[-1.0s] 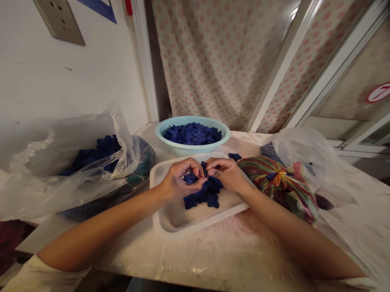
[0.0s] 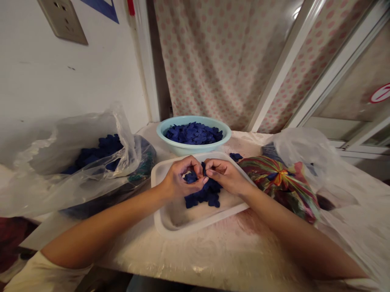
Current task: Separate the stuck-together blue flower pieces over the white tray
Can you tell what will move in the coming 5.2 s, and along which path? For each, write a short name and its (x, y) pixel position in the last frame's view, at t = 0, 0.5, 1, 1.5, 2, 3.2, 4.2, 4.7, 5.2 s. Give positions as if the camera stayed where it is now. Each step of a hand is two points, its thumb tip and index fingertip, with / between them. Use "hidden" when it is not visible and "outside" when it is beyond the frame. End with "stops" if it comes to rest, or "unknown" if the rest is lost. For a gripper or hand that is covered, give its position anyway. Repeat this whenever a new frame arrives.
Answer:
stack of blue flower pieces: (204, 168) (203, 166) (196, 155) (200, 162) (203, 164) (202, 165) (203, 165) (203, 165) (206, 166)
left hand: (206, 178)/(198, 175) (200, 166)/(192, 167) (194, 158)/(184, 160) (201, 166)/(197, 165) (204, 176)/(199, 169) (203, 177)/(199, 171) (204, 177)/(199, 171) (207, 171)/(199, 168) (202, 171)/(195, 164)
right hand: (207, 173)/(208, 175) (207, 167)/(210, 170) (215, 157)/(220, 156) (203, 171)/(203, 166) (206, 170)/(204, 170) (205, 172)/(206, 172) (206, 170)/(206, 171) (205, 171)/(204, 172) (212, 164)/(213, 165)

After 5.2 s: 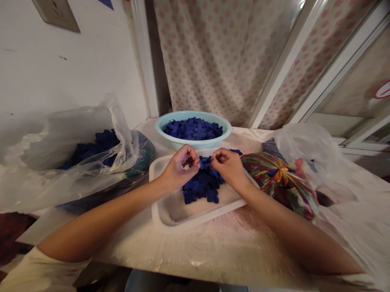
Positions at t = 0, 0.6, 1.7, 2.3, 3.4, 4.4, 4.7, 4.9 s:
right hand: (211, 160)/(212, 161) (205, 164)/(204, 164) stops

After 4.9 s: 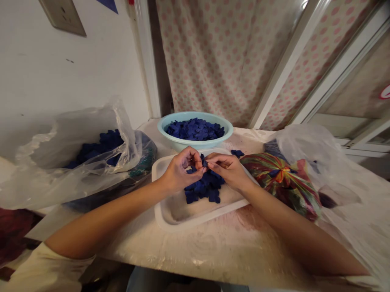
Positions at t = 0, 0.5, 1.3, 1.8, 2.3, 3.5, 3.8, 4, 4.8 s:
left hand: (206, 170)/(199, 164) (206, 172)/(199, 165) (208, 170)/(200, 166) (204, 167)/(199, 162) (197, 158)/(186, 153) (204, 170)/(200, 163) stops

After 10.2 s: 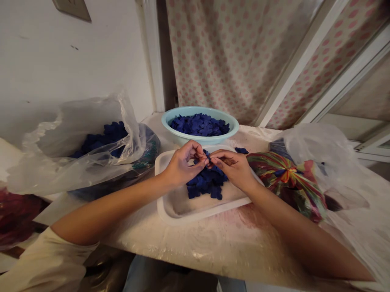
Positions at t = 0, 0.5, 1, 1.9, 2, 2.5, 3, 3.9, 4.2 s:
left hand: (209, 162)/(201, 157) (209, 162)/(201, 157) (209, 162)/(201, 156) (207, 156)/(202, 148) (211, 158)/(207, 153) (212, 157)/(205, 167) (206, 152)/(205, 167) (199, 151)/(197, 159) (196, 150)/(192, 157)
right hand: (212, 161)/(209, 162) (212, 160)/(210, 162) (212, 159)/(209, 162) (215, 155)/(214, 160) (216, 155)/(215, 161) (216, 155)/(214, 166) (211, 159)/(207, 168) (213, 163)/(214, 175) (212, 153)/(213, 164)

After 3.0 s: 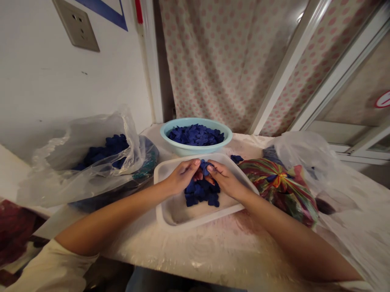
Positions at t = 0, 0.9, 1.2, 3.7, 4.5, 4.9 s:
left hand: (201, 161)/(201, 175) (195, 160)/(194, 168) (193, 160)/(189, 166) (245, 263)/(242, 269) (210, 163)/(206, 166) (201, 161)/(197, 166)
right hand: (206, 167)/(203, 176) (207, 171)/(210, 182) (207, 162)/(209, 172) unknown

